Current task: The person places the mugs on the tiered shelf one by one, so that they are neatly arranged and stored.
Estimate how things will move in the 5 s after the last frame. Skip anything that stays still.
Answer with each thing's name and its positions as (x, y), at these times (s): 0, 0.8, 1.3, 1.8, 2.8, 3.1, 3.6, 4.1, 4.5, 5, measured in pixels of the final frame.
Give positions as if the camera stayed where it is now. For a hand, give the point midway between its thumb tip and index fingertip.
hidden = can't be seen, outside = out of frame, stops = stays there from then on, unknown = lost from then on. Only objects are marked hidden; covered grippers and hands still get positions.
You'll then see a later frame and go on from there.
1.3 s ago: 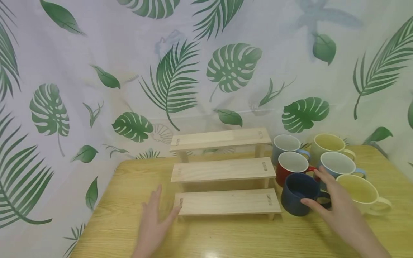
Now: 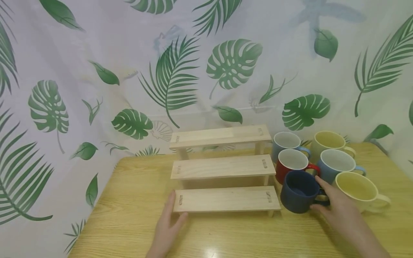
dark blue mug: (299, 191) (300, 192) (299, 192) (300, 192) (299, 194) (303, 188) (300, 179) (265, 154) (231, 133) (207, 125)
right hand: (310, 187) (309, 192) (309, 193) (310, 195) (310, 193) (315, 192) (314, 183) (282, 157) (249, 135) (226, 126)

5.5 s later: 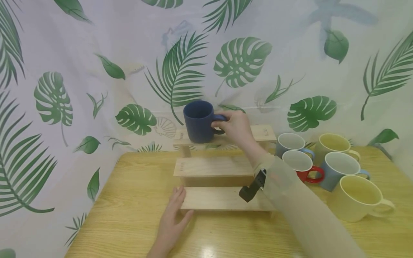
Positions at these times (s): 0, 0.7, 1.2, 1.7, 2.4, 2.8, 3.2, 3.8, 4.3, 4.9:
right hand: (217, 121) (214, 120) (215, 119) (244, 133) (291, 151) (298, 154) (299, 158) (301, 160) stops

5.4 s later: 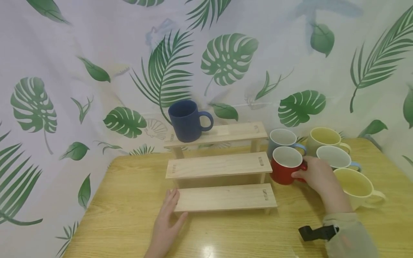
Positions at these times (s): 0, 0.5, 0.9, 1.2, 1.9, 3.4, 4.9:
red mug with white inside: (286, 166) (284, 165) (282, 165) (282, 166) (293, 158) (241, 116) (236, 117)
right hand: (294, 165) (294, 171) (291, 168) (293, 167) (307, 163) (258, 116) (257, 121)

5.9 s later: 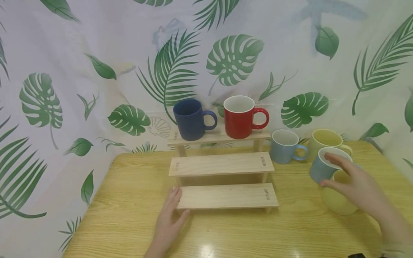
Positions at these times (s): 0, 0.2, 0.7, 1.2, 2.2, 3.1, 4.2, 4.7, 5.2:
pale yellow mug: (341, 194) (341, 194) (341, 194) (341, 194) hidden (314, 186) (229, 155) (204, 153) (192, 155)
right hand: (319, 163) (333, 168) (361, 184) (354, 189) unknown

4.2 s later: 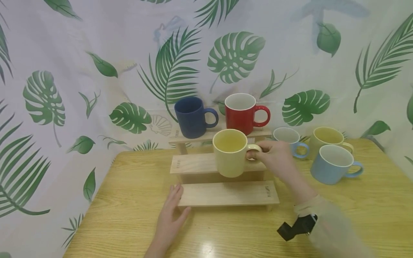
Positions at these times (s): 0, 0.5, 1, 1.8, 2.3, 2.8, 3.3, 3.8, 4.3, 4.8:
pale yellow mug: (230, 153) (205, 151) (193, 153) stops
right hand: (250, 151) (226, 148) (215, 150) (215, 151) (224, 152) (251, 158) (284, 158) (310, 154) (334, 154) (339, 161)

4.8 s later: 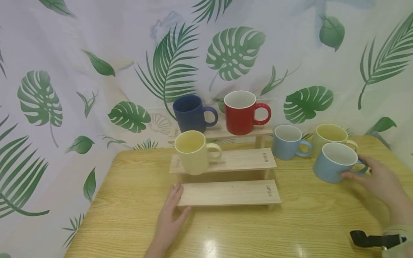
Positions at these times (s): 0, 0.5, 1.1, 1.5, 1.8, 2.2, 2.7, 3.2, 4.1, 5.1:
light blue mug with white inside: (335, 163) (336, 164) (331, 164) (321, 165) (316, 164) (314, 152) (304, 148) (277, 155) (249, 152) (245, 150)
right hand: (342, 159) (342, 166) (339, 175) (332, 172) (329, 170) (324, 158) (317, 157) (295, 160) (268, 153) (263, 150)

